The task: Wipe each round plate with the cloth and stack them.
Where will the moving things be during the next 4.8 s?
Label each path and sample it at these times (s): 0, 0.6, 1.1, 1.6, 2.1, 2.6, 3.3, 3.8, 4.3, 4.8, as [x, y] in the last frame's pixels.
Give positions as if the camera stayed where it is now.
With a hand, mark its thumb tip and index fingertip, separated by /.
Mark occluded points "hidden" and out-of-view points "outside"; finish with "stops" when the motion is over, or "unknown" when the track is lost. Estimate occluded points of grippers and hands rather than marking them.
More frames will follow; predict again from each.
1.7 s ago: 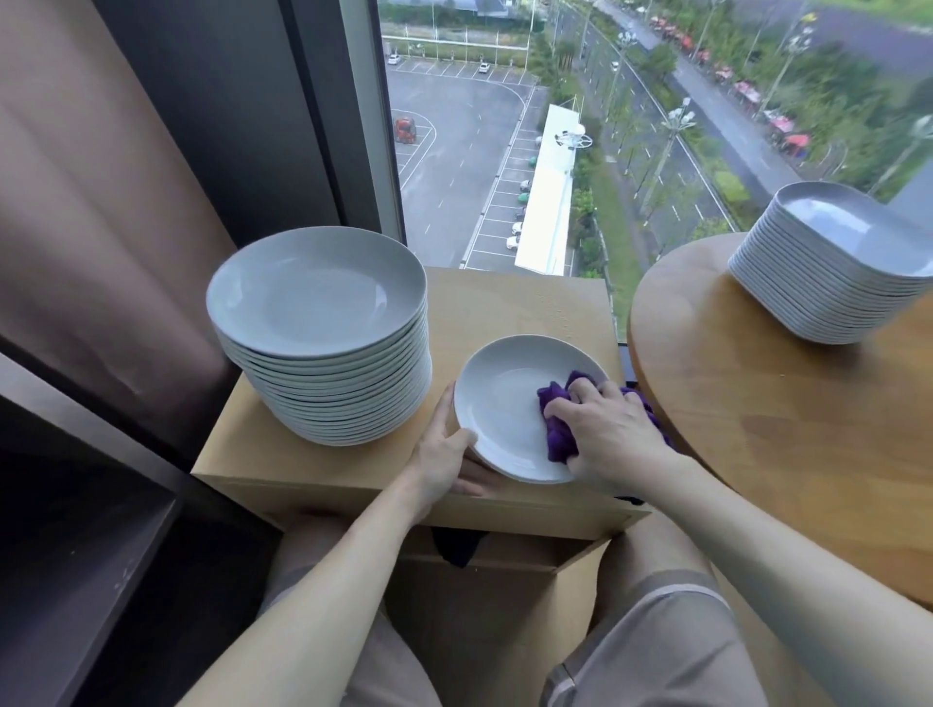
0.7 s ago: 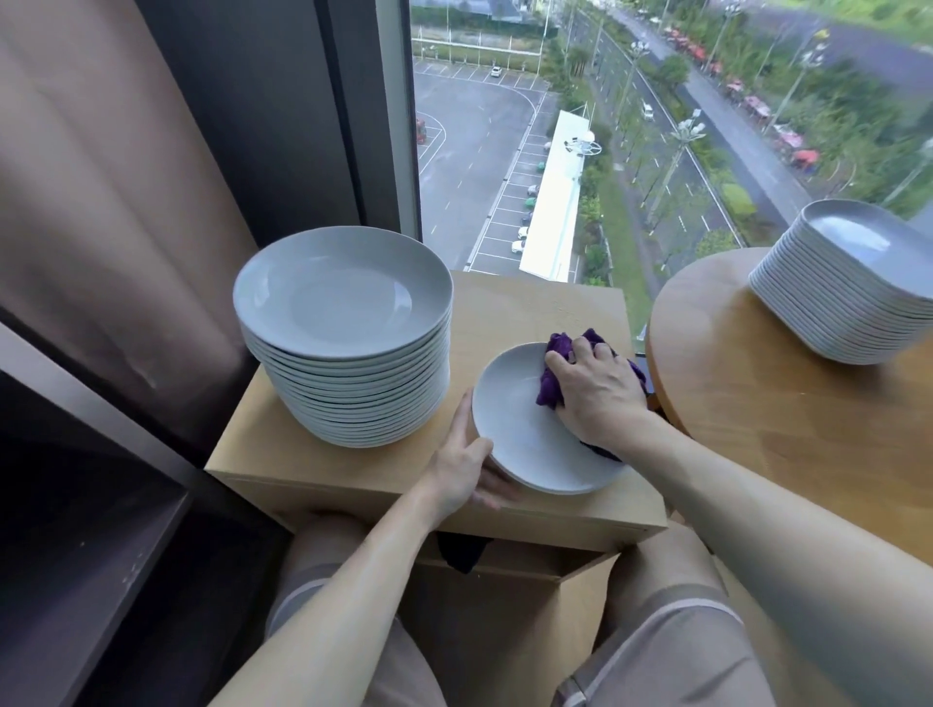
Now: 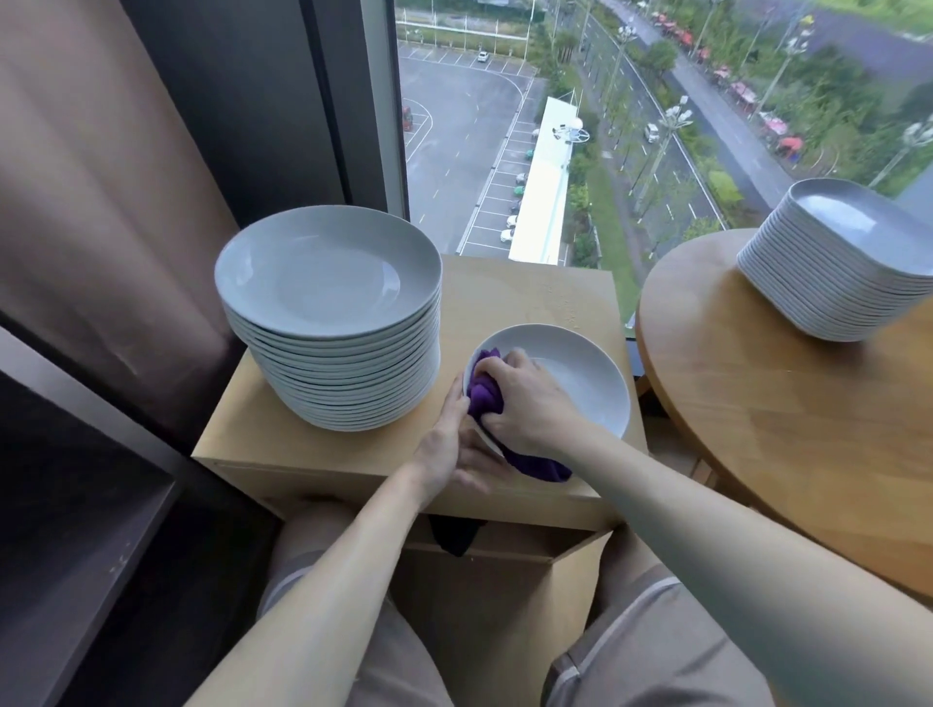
purple cloth: [499, 408] [566, 375] [515, 425] [583, 359] [545, 444] [548, 357] [544, 439] [583, 447] [598, 443] [628, 434]
round white plate: [548, 398] [545, 398] [547, 397] [545, 398] [546, 399] [547, 400] [545, 397] [545, 395] [539, 385] [553, 325]
left hand: [474, 389]/[478, 362] [487, 431]/[467, 365] [499, 421]/[468, 366] [487, 435]/[469, 370] [487, 425]/[471, 369] [489, 412]/[470, 369] [483, 421]/[469, 367] [476, 427]/[485, 383] [479, 404]/[474, 347] [491, 329]/[491, 253]
right hand: [480, 411]/[482, 381] [547, 387]/[554, 353] [497, 433]/[494, 402] [552, 378]/[546, 342] [522, 455]/[522, 418] [522, 369]/[520, 334] [524, 457]/[530, 406] [559, 448]/[587, 398] [576, 448]/[604, 396] [600, 440]/[637, 383]

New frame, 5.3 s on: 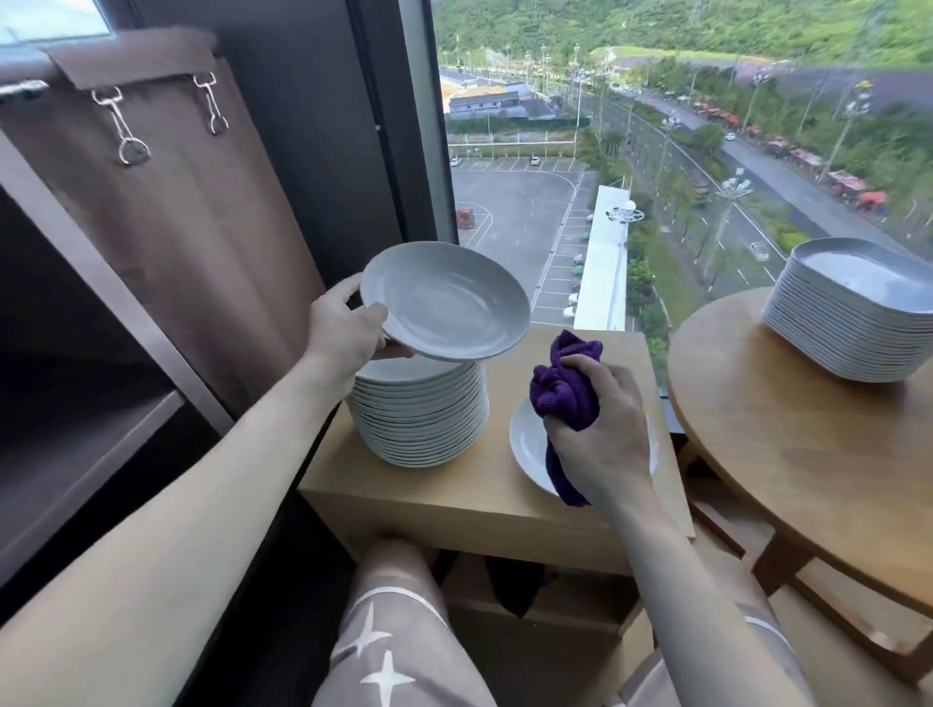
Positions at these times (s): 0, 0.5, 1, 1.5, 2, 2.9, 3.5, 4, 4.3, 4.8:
purple cloth: [566, 399] [539, 425] [556, 461] [587, 473] [620, 464] [548, 408] [617, 451] [546, 443] [580, 411] [593, 477]
round white plate: [445, 300] [393, 322] [399, 332] stops
round white plate: [580, 440] [580, 440] [580, 440] [580, 440] [579, 433] [574, 418] [582, 433] [586, 432] [583, 434] [580, 435]
left hand: [375, 321]/[387, 278] [326, 345]/[334, 309] [332, 362]/[345, 351] [489, 461]/[497, 448] [519, 465]/[515, 428] [523, 449]/[528, 427] [523, 454]/[525, 429] [524, 441]/[541, 432] [527, 461]/[525, 430] [525, 461]/[530, 428]
right hand: [542, 413]/[565, 357] [517, 437]/[534, 383] [536, 473]/[550, 422] [568, 475]/[583, 431] [606, 466]/[604, 430] [534, 424]/[532, 391] [600, 472]/[602, 438] [527, 462]/[526, 426] [560, 428]/[561, 395] [576, 499]/[573, 463]

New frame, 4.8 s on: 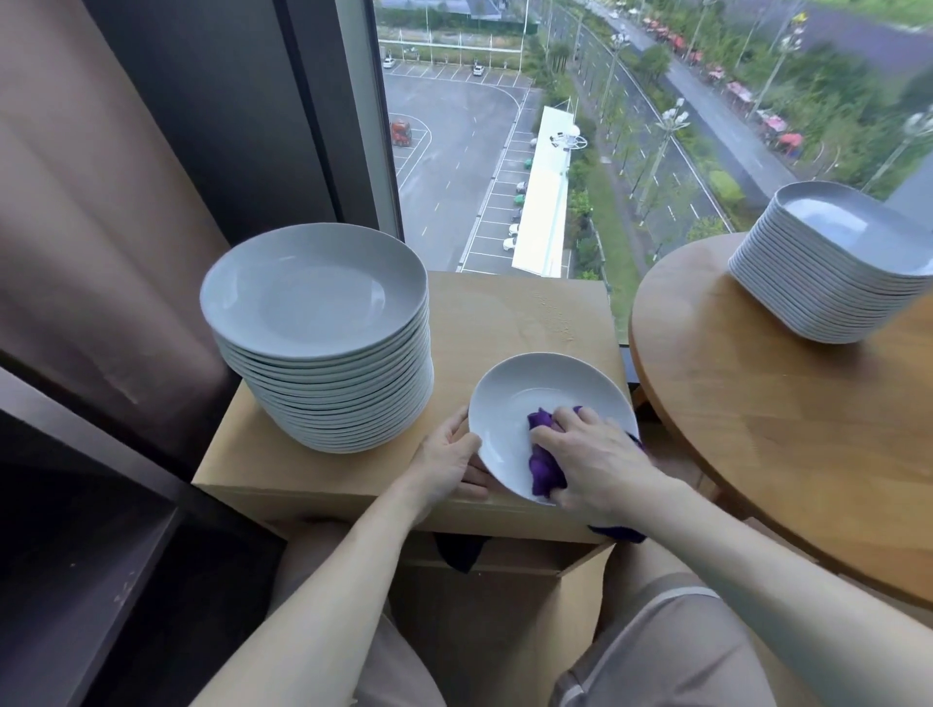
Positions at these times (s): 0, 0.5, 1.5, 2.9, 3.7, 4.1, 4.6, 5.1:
purple cloth: [557, 459] [513, 390] [503, 412] [533, 381] [613, 470] [643, 502] [662, 421] [591, 389]
round white plate: [553, 429] [553, 426] [553, 428] [553, 426] [551, 427] [552, 424] [539, 300] [332, 237]
left hand: [479, 441]/[484, 400] [485, 431]/[486, 403] [481, 420]/[500, 402] [485, 432]/[480, 399] [483, 437]/[490, 422] [483, 445]/[482, 423] [453, 306]/[446, 285] [222, 265]/[251, 281]
right hand: [538, 486]/[534, 443] [495, 414]/[496, 372] [475, 438]/[487, 396] [515, 405]/[516, 360] [585, 483]/[603, 426] [622, 492]/[648, 445] [660, 428]/[686, 359] [585, 389]/[605, 323]

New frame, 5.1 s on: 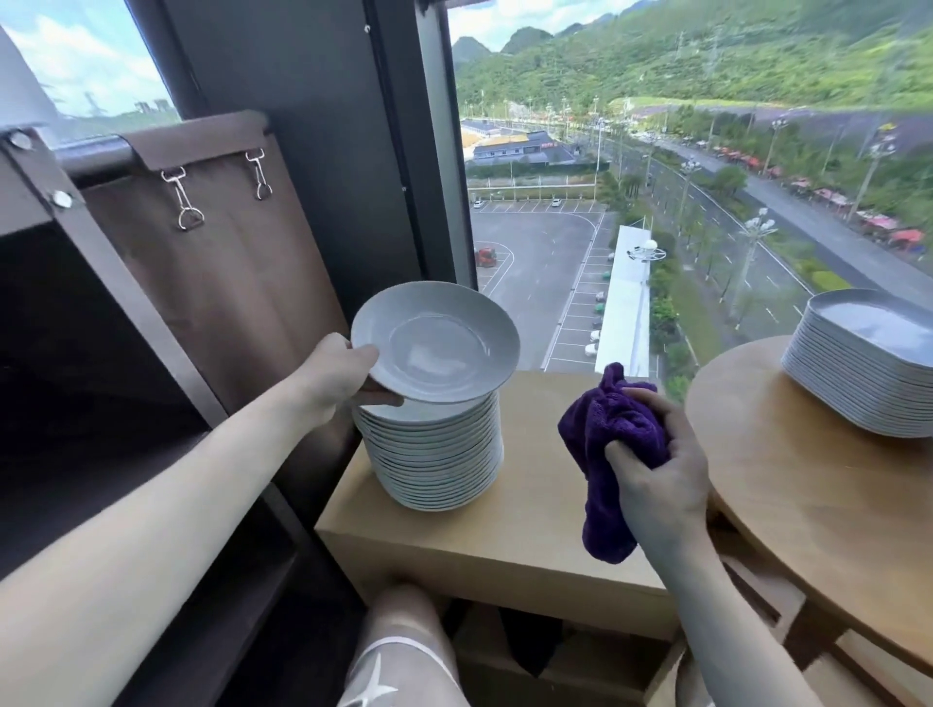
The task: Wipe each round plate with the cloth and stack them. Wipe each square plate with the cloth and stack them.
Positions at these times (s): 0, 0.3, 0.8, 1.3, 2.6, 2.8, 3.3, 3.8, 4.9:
purple cloth: [612, 445] [546, 443] [521, 492] [569, 509] [915, 454] outside outside outside [898, 466]
round white plate: [434, 343] [417, 363] [417, 368] stops
stack of square white plates: [870, 363] [870, 363] [870, 363] [870, 363] [870, 363] [870, 363] [870, 363] [885, 355] [774, 413]
left hand: [368, 360]/[381, 371] [357, 372]/[364, 383] [355, 386]/[353, 405] [357, 394]/[355, 408] [741, 443]/[760, 435] [779, 404]/[795, 396] [860, 298]/[812, 305] [837, 309]/[824, 328] [718, 395]/[707, 409]
right hand: [607, 445]/[619, 397] [532, 439]/[547, 398] [510, 480]/[526, 446] [551, 498]/[575, 462] outside outside outside outside [872, 407]/[855, 417]

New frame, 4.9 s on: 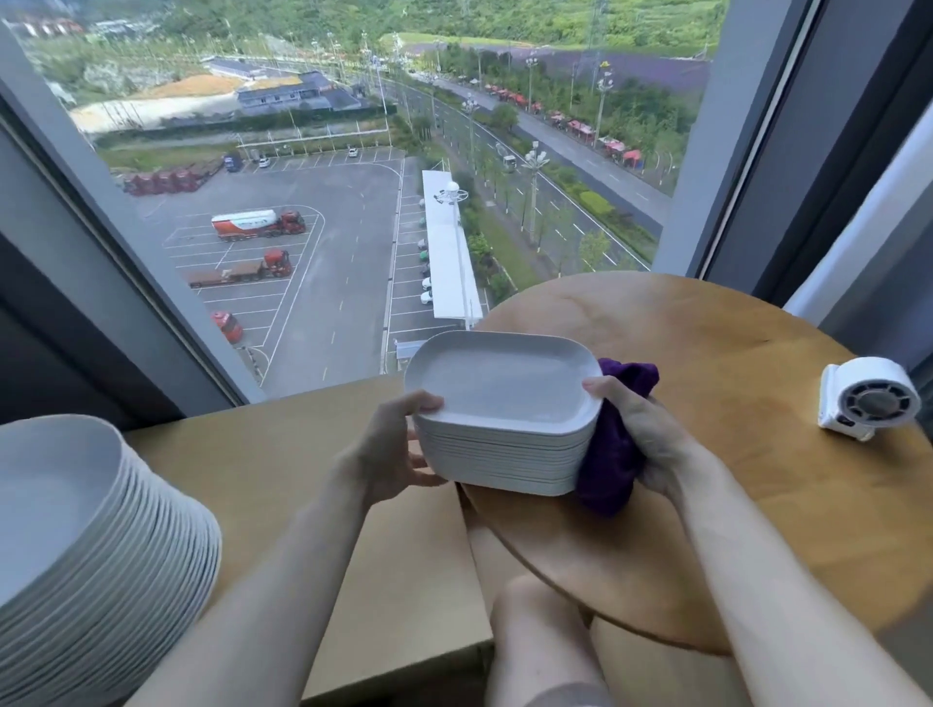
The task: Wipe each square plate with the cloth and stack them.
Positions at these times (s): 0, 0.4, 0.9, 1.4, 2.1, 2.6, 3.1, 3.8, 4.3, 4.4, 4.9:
purple cloth: [614, 437] [572, 475] [500, 517] [443, 548] [450, 550] [434, 548] [431, 474] [312, 488] [285, 503] [294, 500] [347, 480]
round white plate: [32, 503] [32, 503] [32, 503] [32, 503] [32, 503] [32, 503] outside outside outside outside outside
stack of round white plates: [85, 561] [85, 561] [85, 561] [85, 561] [85, 561] [85, 561] [56, 559] [46, 558] [50, 500] [48, 492] [41, 470]
stack of square white plates: [504, 413] [455, 460] [368, 525] [312, 560] [318, 563] [297, 569] [296, 583] stops
left hand: [445, 410]/[453, 413] [392, 456]/[410, 458] [296, 540]/[327, 526] [235, 583]/[259, 577] [244, 577]/[268, 556] [90, 679]/[101, 668] [62, 669]/[97, 638] [53, 661]/[86, 623] [67, 570]/[93, 561] [67, 558]/[92, 552] [64, 526]/[97, 527]
right hand: [582, 387]/[579, 386] [534, 423]/[530, 419] [454, 469]/[455, 466] [396, 504]/[394, 496] [400, 499]/[407, 487] [375, 486]/[417, 471] [384, 444]/[424, 407] [266, 526]/[293, 444] [247, 547]/[265, 460] [256, 543]/[274, 457] [305, 517]/[332, 438]

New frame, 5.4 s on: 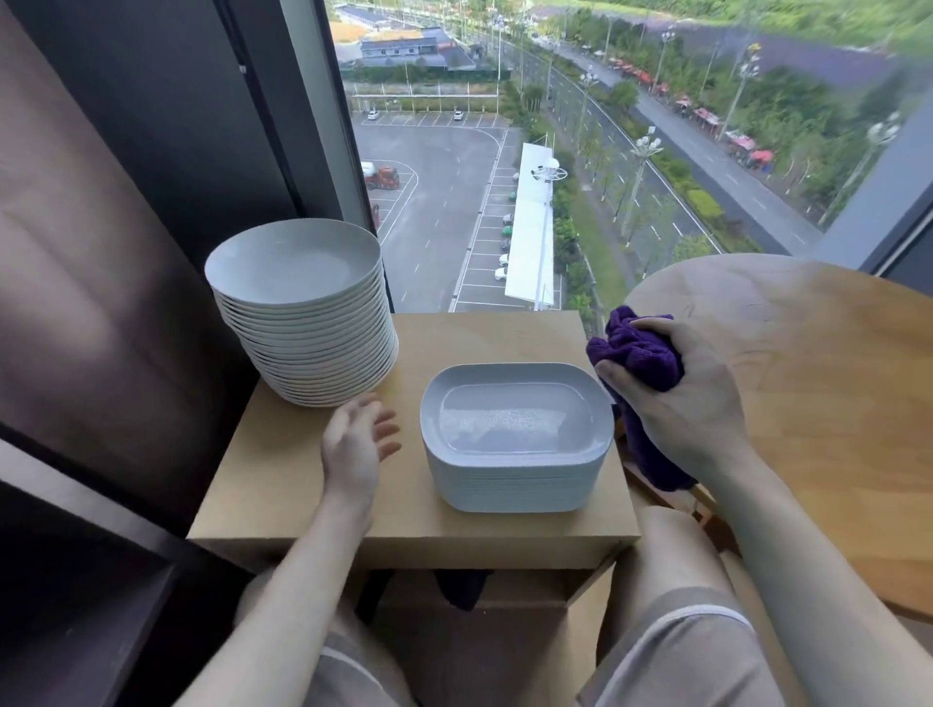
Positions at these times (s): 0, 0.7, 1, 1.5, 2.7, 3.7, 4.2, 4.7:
purple cloth: [640, 370] [560, 398] [556, 387] [485, 392] [487, 423] [470, 409] [513, 424] [549, 382]
left hand: [376, 396]/[376, 396] [494, 478]/[452, 368] [505, 463]/[451, 363] [497, 467]/[453, 370] [487, 478]/[452, 367] [491, 485]/[446, 373] [485, 480]/[441, 368] [486, 467]/[447, 368]
right hand: [598, 370]/[627, 328] [532, 426]/[540, 379] [538, 414]/[538, 368] [471, 432]/[440, 393] [478, 466]/[451, 429] [464, 443]/[433, 413] [530, 446]/[488, 437] [550, 386]/[530, 385]

